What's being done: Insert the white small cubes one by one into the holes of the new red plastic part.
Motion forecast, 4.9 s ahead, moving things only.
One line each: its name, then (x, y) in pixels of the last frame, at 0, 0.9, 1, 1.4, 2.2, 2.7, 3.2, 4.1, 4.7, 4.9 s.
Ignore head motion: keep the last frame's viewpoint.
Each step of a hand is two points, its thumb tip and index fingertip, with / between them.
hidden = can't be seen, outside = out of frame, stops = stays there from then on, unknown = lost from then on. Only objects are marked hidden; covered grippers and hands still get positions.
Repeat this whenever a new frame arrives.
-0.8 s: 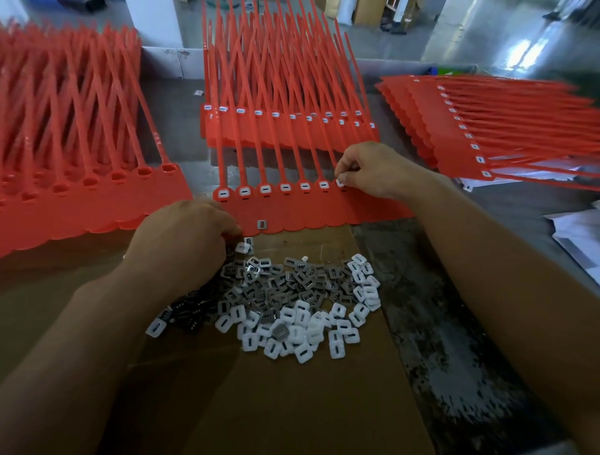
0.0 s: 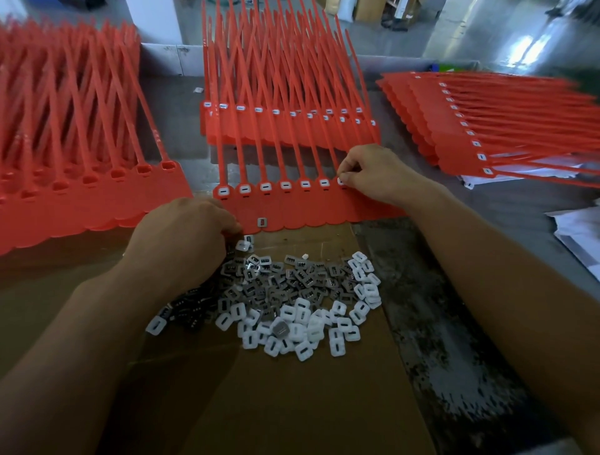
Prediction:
small white slotted cube: hidden (361, 277) (363, 285) (354, 267) (360, 177) stops
small white slotted cube: hidden hidden hidden hidden (355, 269) (355, 269) (355, 269) (364, 222) (371, 181) (371, 181)
left hand: (214, 223)/(246, 217) (216, 223)/(248, 216) (215, 223)/(247, 216) (214, 224)/(246, 217) (216, 222)/(248, 213) (214, 224)/(246, 216) (215, 221)/(246, 216) (217, 223)/(247, 216) (210, 217)/(231, 222) (211, 218)/(231, 223)
right hand: (338, 174)/(336, 181) (345, 293)/(340, 278) (348, 299)/(342, 283) (346, 267)/(358, 268) (357, 173)/(353, 173) (353, 185)/(354, 172) (347, 211)/(346, 203) (359, 218)/(362, 218) (369, 174)/(363, 166) (370, 175)/(362, 172)

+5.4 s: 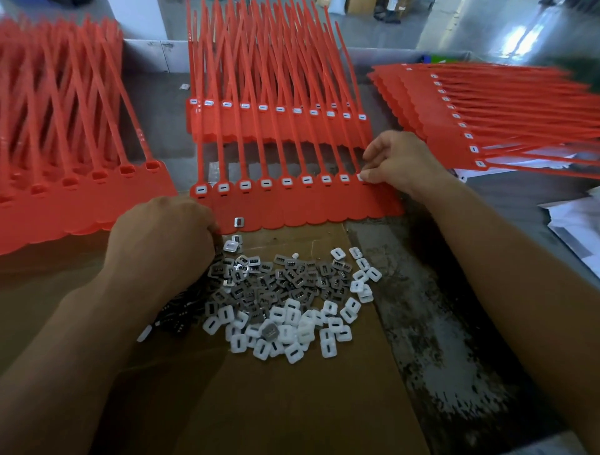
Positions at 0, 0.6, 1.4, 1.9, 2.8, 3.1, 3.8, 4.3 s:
small white slotted cube: (337, 253) (337, 253) (383, 169) (378, 174) stops
right hand: (357, 179)/(360, 164) (330, 248)/(320, 239) (384, 164)/(380, 162) (375, 172)/(374, 166) (372, 162)/(377, 171) (363, 168)/(372, 172) (381, 171)/(381, 169) (377, 186)/(380, 169)

